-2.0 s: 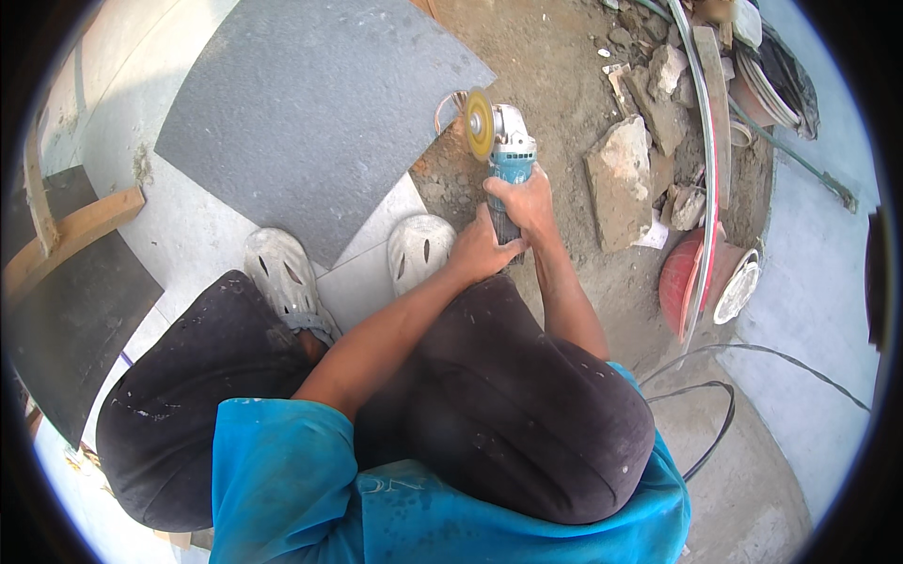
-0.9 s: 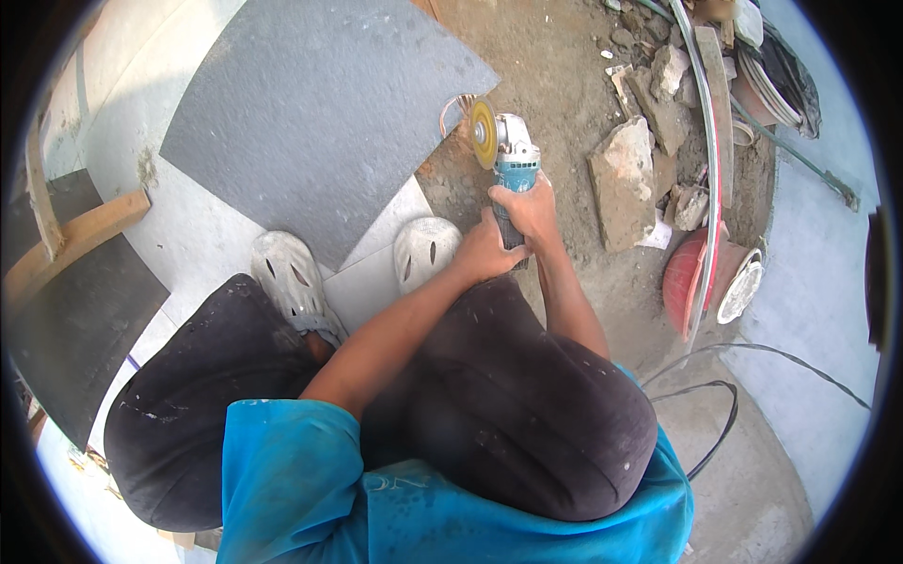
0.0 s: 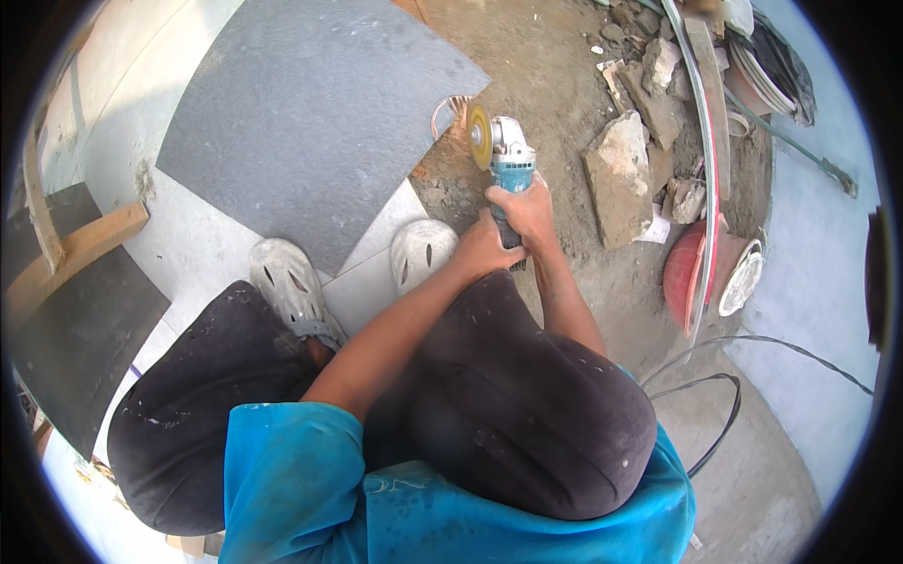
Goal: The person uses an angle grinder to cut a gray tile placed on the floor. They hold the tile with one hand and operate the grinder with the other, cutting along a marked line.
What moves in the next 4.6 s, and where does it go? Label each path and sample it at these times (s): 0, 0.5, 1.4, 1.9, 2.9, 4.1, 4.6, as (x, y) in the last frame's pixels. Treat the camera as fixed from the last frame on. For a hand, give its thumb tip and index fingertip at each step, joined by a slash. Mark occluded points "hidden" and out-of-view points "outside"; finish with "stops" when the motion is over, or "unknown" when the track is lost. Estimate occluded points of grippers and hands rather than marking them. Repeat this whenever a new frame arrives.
teal angle grinder with yellow disc: (512, 169) (522, 168) (552, 141) (546, 133) (526, 177) (500, 169) (500, 168)
left hand: (528, 252)/(490, 216) (541, 251)/(501, 210) (577, 229)/(551, 193) (581, 211)/(548, 180) (547, 265)/(499, 204) (517, 252)/(470, 201) (523, 250)/(469, 203)
right hand: (495, 191)/(508, 176) (504, 192)/(515, 176) (545, 167)/(548, 134) (543, 160)/(543, 126) (508, 202)/(518, 186) (482, 192)/(498, 176) (482, 192)/(498, 176)

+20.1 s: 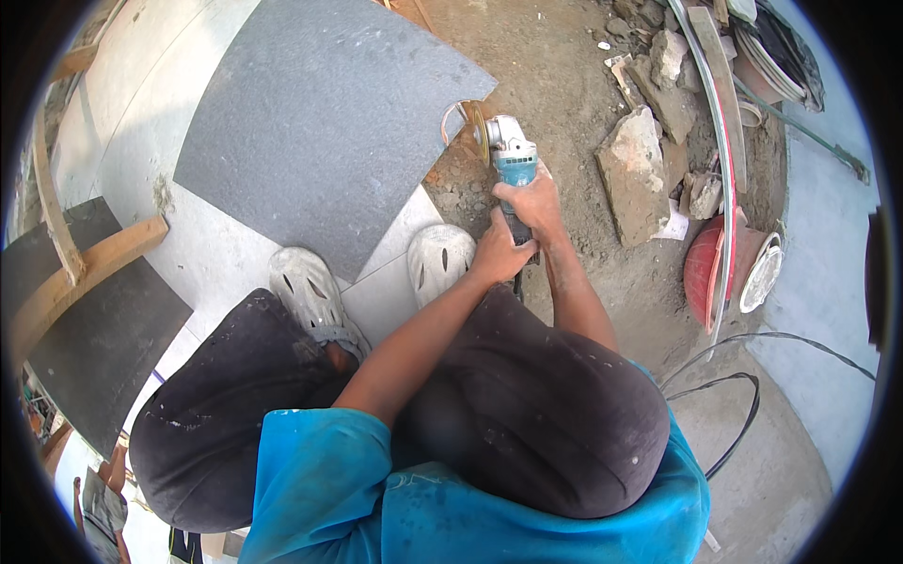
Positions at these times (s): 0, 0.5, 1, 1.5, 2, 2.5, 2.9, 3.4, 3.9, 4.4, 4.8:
teal angle grinder with yellow disc: (515, 164) (530, 160) (536, 163) (523, 163) stops
left hand: (537, 242)/(498, 212) (547, 242)/(504, 207) (556, 244)/(511, 204) (550, 240)/(505, 193) (551, 237)/(503, 190) (553, 234)/(502, 184) stops
right hand: (499, 187)/(519, 168) (512, 184)/(518, 173) (518, 187)/(527, 173) (508, 187)/(518, 165) stops

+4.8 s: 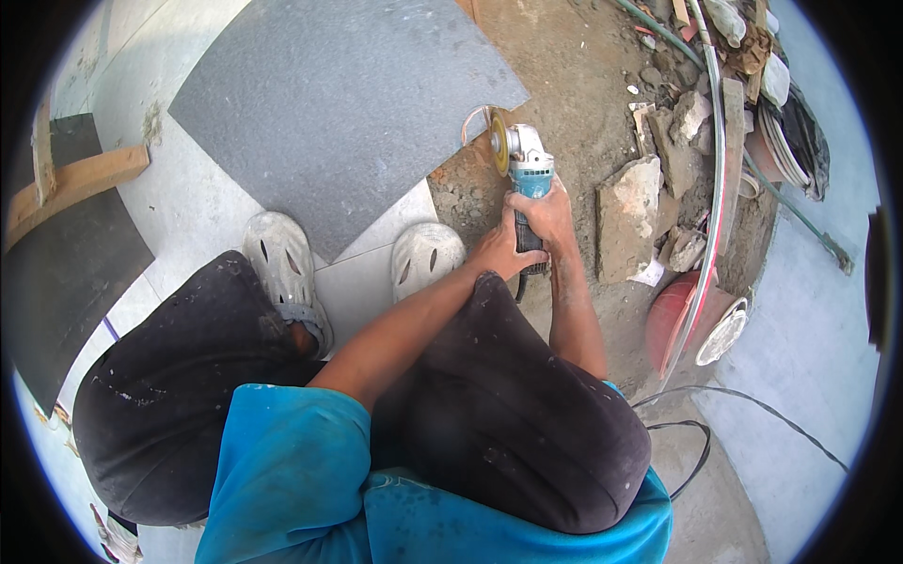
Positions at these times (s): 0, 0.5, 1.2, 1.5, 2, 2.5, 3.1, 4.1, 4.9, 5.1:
teal angle grinder with yellow disc: (531, 175) (528, 173) (529, 173) (529, 174) (530, 174) (531, 178) (549, 211) (535, 180) stops
left hand: (547, 258)/(506, 201) (546, 256)/(506, 199) (546, 257)/(505, 201) (546, 258)/(505, 200) (546, 258)/(505, 199) (540, 260)/(508, 210) (512, 227)/(488, 199) (558, 256)/(519, 214) stops
right hand: (512, 195)/(527, 177) (512, 196)/(528, 177) (512, 196)/(527, 176) (511, 195)/(526, 179) (511, 196)/(525, 178) (513, 200)/(526, 181) (528, 229)/(539, 211) (521, 207)/(533, 176) stops

